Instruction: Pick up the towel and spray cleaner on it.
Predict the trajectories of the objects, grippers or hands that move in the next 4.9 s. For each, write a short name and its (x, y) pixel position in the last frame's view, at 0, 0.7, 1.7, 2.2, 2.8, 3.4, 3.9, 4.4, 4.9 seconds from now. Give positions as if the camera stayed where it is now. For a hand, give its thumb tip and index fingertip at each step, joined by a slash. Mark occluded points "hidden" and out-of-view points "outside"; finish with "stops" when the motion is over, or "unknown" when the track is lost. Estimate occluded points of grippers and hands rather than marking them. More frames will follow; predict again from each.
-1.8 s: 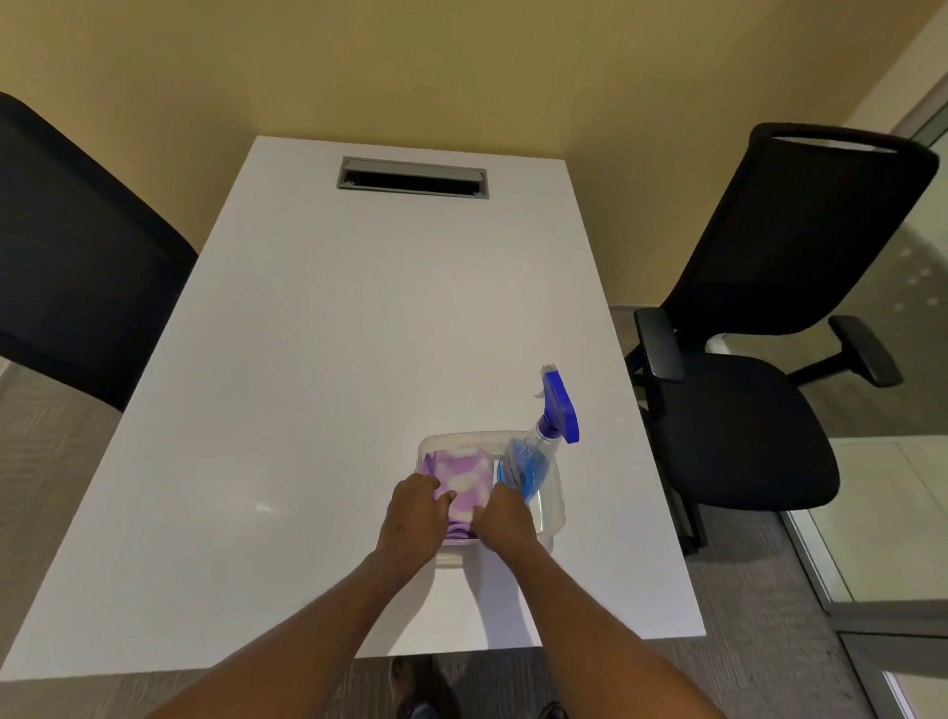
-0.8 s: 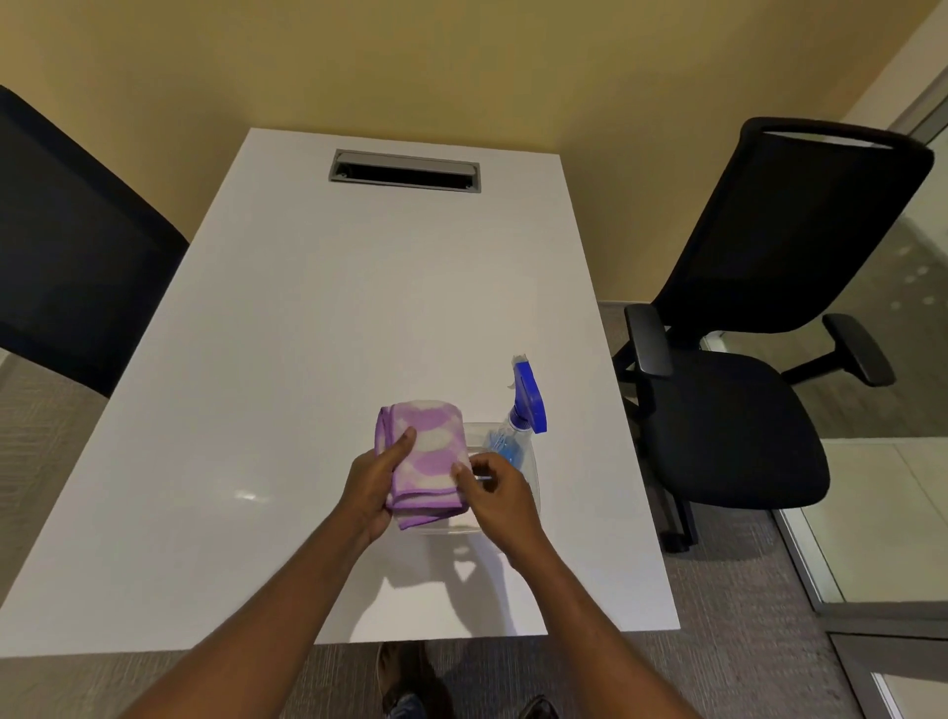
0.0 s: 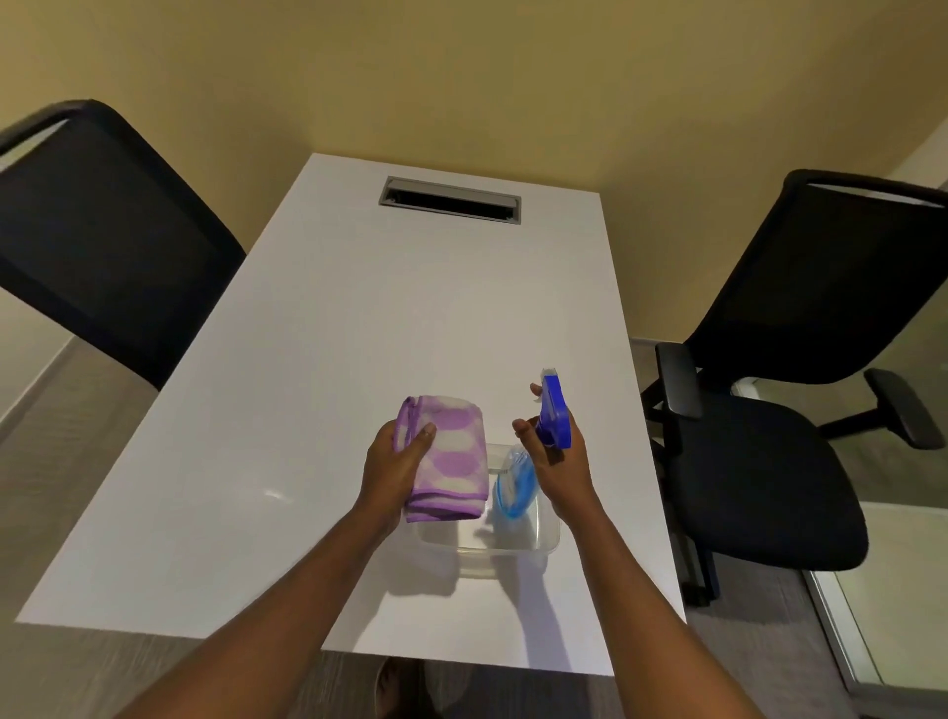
purple and white towel: (444, 458) (439, 430) (448, 435) (452, 437) (468, 447) (455, 446) stops
blue spray bottle: (532, 452) (537, 500) (549, 560) (565, 573) (578, 552) (552, 472) (537, 460) (538, 467) (540, 469)
left hand: (429, 423)/(420, 420) (423, 390)/(403, 365) (424, 401)/(431, 372) (427, 404)/(434, 374) (446, 420)/(460, 389) (432, 416)/(438, 388) stops
right hand: (514, 418)/(534, 389) (492, 448)/(493, 432) (465, 496)/(488, 490) (475, 520)/(489, 495) (491, 494)/(512, 479) (519, 419)/(535, 383) (529, 437)/(546, 404) (528, 443)/(545, 413) (526, 447)/(545, 423)

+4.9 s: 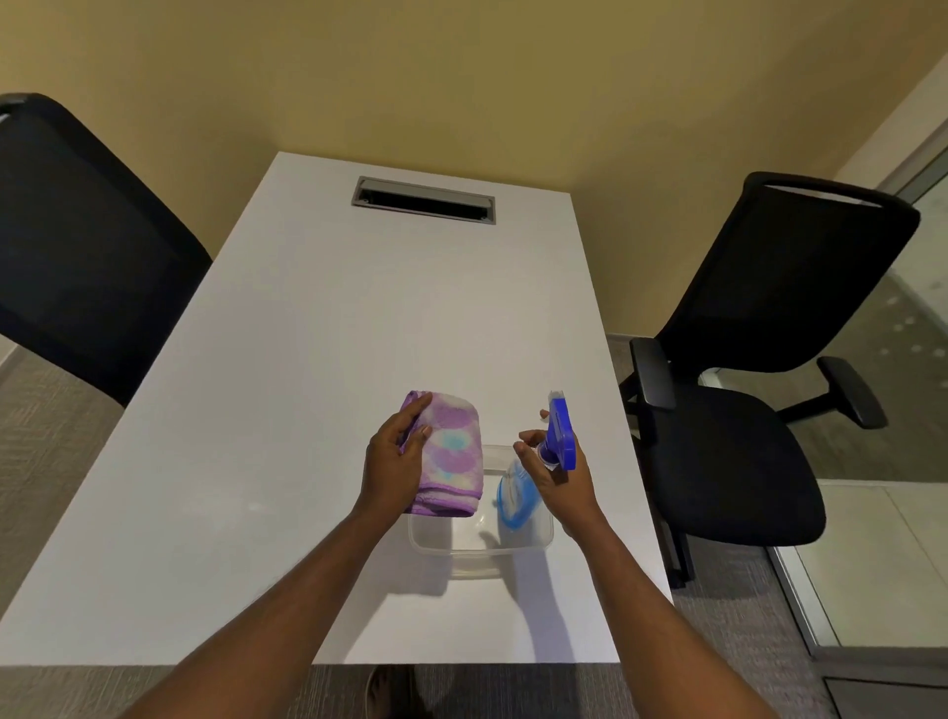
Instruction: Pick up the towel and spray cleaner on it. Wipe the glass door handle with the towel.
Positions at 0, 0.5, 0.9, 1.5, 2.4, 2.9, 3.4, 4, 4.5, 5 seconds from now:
purple and white towel: (446, 454) (460, 444) (489, 412) (789, 509) outside outside outside outside outside outside
blue spray bottle: (533, 467) (541, 470) (585, 451) (585, 451) hidden hidden hidden hidden hidden hidden
left hand: (424, 424)/(426, 397) (435, 412)/(437, 384) (458, 375)/(458, 341) (759, 450)/(754, 407) outside outside outside outside outside outside
right hand: (519, 447)/(536, 422) (532, 474)/(564, 430) (658, 497)/(680, 496) outside/(925, 495) outside outside outside outside outside outside

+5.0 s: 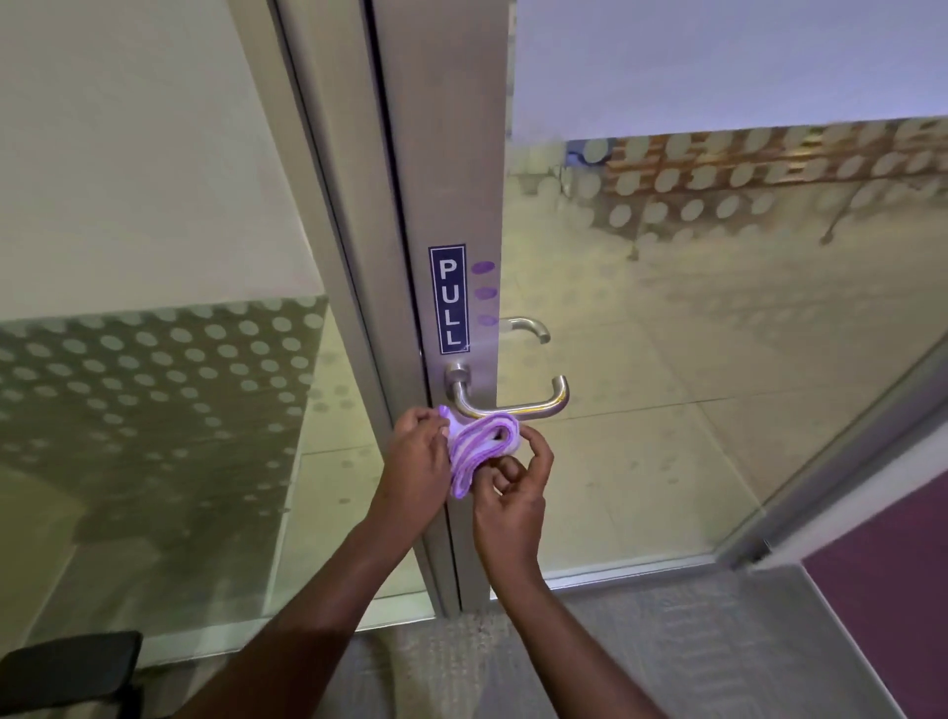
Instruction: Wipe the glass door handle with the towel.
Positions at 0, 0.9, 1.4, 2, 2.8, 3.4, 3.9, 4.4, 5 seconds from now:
purple and white towel: (477, 448) (466, 409) (467, 406) (466, 402) (515, 408) (537, 412) (522, 414) (475, 410) (463, 404)
left hand: (433, 427)/(446, 422) (387, 298)/(341, 231) (389, 301)/(351, 239) (407, 320)/(356, 241) (405, 318)/(343, 239) (407, 318)/(345, 235) stops
right hand: (484, 468)/(510, 431) (488, 415)/(481, 419) (464, 433)/(472, 417) (481, 438)/(467, 387) (544, 414)/(520, 389) (548, 401)/(532, 376) (532, 418)/(525, 383) (490, 415)/(475, 389) (485, 423)/(454, 404)

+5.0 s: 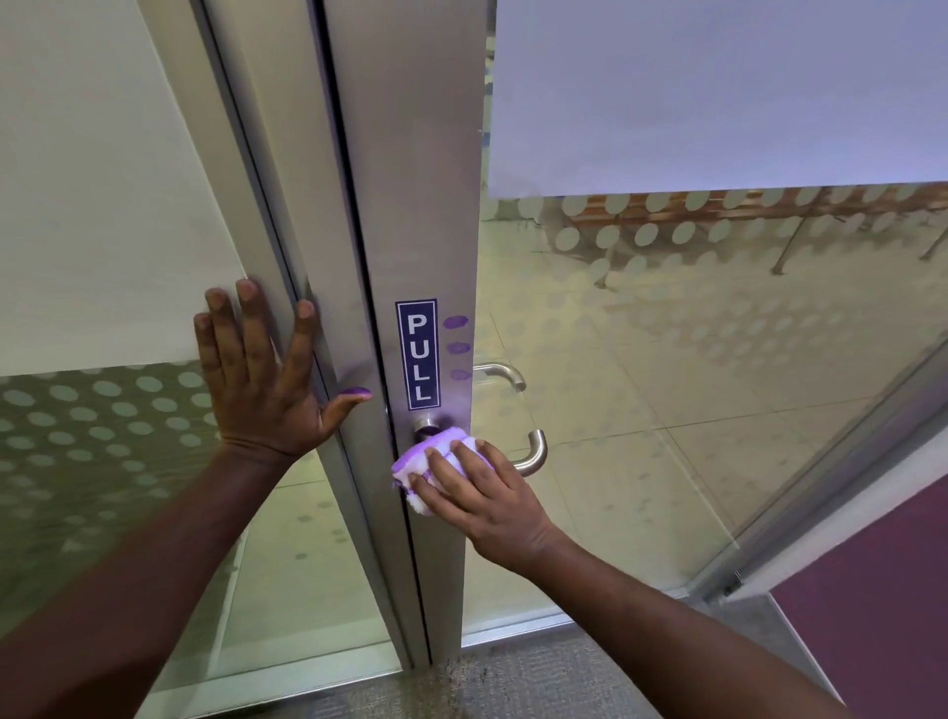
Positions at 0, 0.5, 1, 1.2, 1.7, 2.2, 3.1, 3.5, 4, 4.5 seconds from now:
purple and white towel: (434, 465) (517, 459) (530, 396) (490, 340) (463, 304) (460, 329) (468, 367) (478, 308) (475, 294) (466, 374)
right hand: (458, 486)/(424, 464) (549, 463)/(509, 447) (556, 408)/(535, 368) (508, 360)/(492, 317) (477, 326)/(457, 283) (479, 350)/(451, 310) (488, 389)/(459, 370) (487, 327)/(460, 308) (481, 315)/(461, 290) (479, 399)/(452, 374)

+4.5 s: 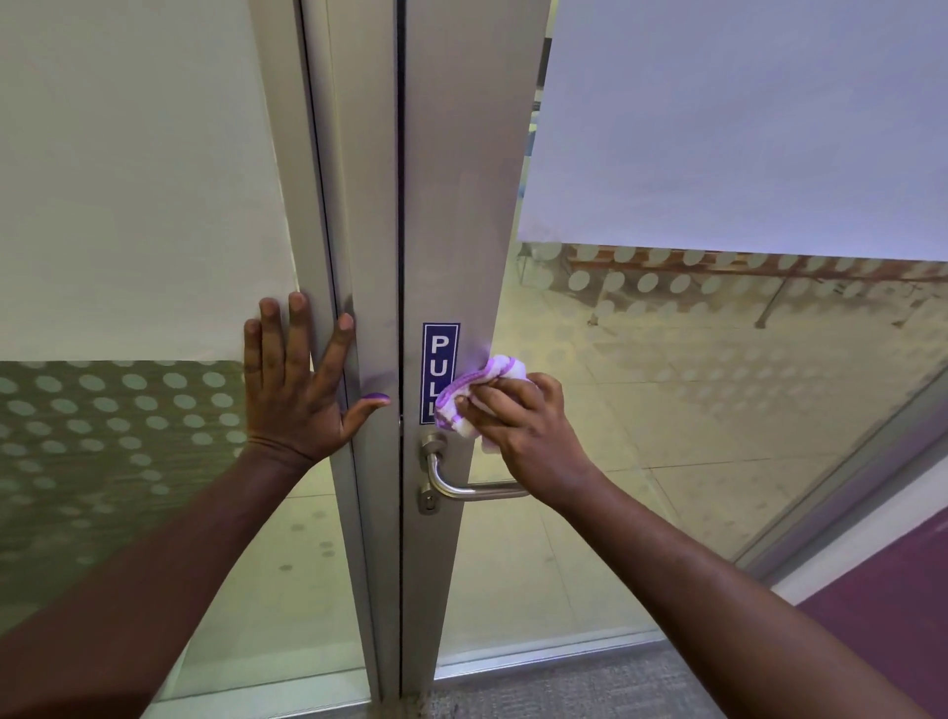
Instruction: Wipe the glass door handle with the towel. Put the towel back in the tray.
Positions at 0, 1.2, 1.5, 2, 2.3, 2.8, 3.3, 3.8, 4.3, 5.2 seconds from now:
purple and white towel: (477, 394) (572, 424) (579, 439) (554, 477) (523, 555) outside outside outside hidden hidden
left hand: (387, 386)/(338, 307) (393, 386)/(341, 304) (384, 384)/(338, 310) (492, 502)/(474, 431) (458, 552)/(509, 497) outside/(462, 663) outside unknown
right hand: (487, 418)/(465, 393) (571, 463)/(556, 440) (579, 461)/(560, 441) (547, 510)/(539, 468) (553, 569)/(544, 527) outside/(543, 696) outside outside unknown

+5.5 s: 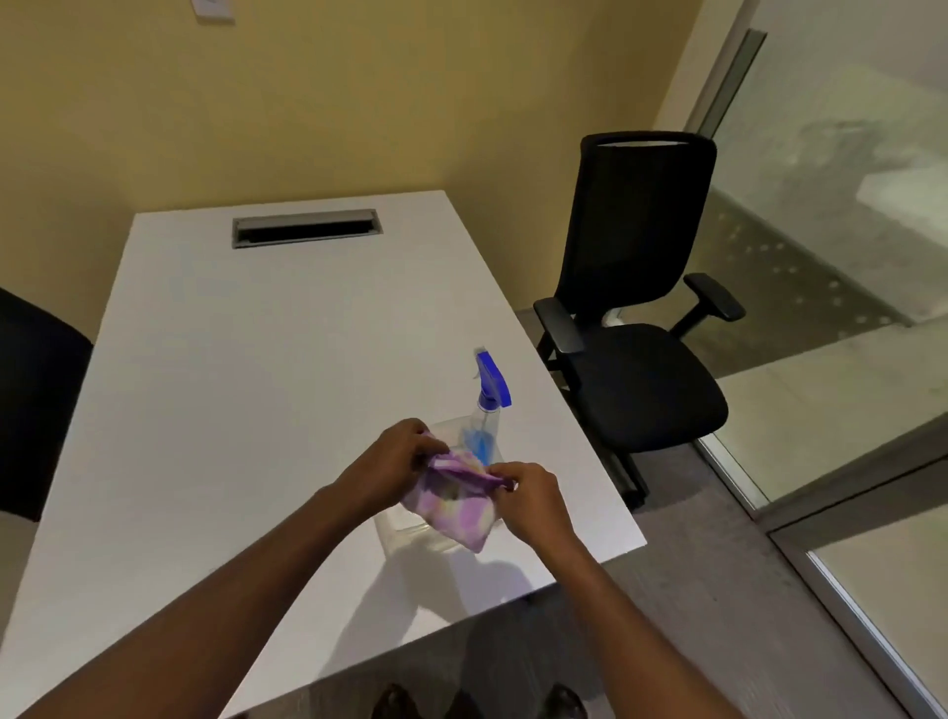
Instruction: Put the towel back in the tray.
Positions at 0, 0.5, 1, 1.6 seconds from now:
purple and white towel: (456, 498) (416, 467) (415, 480) (418, 489)
left hand: (432, 467)/(451, 459) (414, 430)/(413, 428) (419, 453)/(415, 467) (409, 480)/(423, 454)
right hand: (489, 485)/(483, 474) (436, 480)/(437, 476) (411, 456)/(413, 495) (428, 502)/(431, 497)

